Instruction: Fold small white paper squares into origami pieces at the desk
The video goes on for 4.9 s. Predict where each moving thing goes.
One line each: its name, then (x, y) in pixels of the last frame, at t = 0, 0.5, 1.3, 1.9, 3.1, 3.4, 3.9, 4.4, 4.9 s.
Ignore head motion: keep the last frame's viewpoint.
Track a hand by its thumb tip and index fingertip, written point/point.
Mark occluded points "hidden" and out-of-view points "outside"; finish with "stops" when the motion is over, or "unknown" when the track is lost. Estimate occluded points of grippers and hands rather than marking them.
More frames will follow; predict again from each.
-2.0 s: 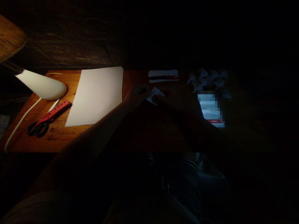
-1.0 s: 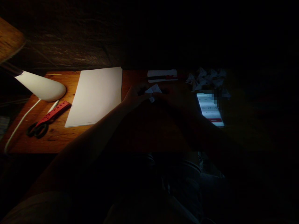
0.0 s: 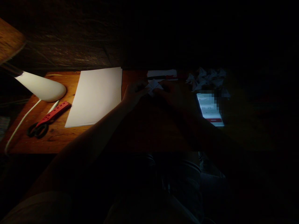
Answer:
small folded white paper piece: (154, 87) (154, 86) (151, 93) (149, 93) stops
left hand: (152, 88)/(146, 90) (152, 92)/(148, 91) (153, 92)/(150, 90) (153, 93)/(149, 92) (152, 92)/(149, 96) stops

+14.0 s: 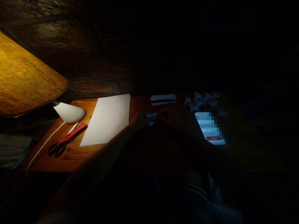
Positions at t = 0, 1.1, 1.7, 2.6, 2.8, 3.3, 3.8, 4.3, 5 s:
left hand: (156, 119)/(152, 121) (155, 118)/(150, 119) (155, 118)/(151, 119) (154, 114)/(152, 114) (153, 114)/(151, 114) (152, 115)/(150, 115) (154, 116)/(151, 116) (155, 117)/(152, 117) (154, 118)/(153, 119)

